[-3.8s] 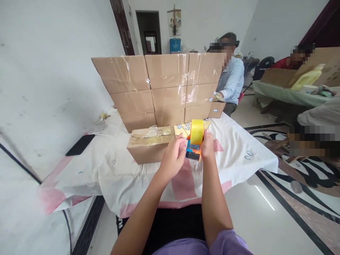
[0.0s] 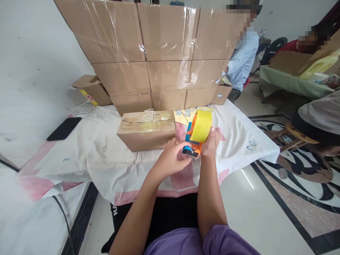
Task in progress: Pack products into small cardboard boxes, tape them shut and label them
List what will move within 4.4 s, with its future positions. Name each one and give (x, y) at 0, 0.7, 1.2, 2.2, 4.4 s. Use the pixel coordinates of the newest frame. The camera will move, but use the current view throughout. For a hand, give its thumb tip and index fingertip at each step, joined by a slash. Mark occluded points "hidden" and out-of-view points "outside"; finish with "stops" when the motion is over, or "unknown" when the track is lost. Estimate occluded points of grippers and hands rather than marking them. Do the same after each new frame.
orange and blue tape dispenser with yellow roll: (198, 132) (194, 133) (188, 133) (196, 132) hidden
left hand: (188, 159)/(193, 147) (184, 162)/(194, 151) (178, 151)/(184, 149) (183, 162)/(180, 164) (114, 144)/(116, 140)
right hand: (214, 126)/(206, 139) (208, 124)/(200, 138) (201, 126)/(197, 140) (215, 121)/(206, 134) unknown

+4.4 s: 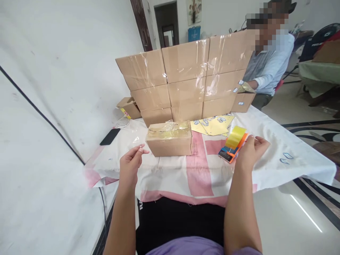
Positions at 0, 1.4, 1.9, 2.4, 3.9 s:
strip of clear tape: hidden (144, 136) (152, 130) (153, 130) hidden
left hand: (143, 148)/(144, 145) (146, 161)/(145, 155) (154, 149)/(150, 137) (153, 148)/(150, 138) (157, 135)/(159, 132)

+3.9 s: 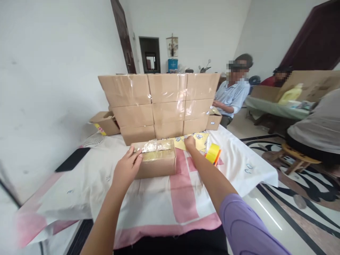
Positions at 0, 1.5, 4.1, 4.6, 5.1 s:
right hand: (184, 138)/(186, 138) (192, 139)/(194, 138) (208, 125)/(209, 127) (205, 127)/(206, 129) (201, 132)/(203, 135)

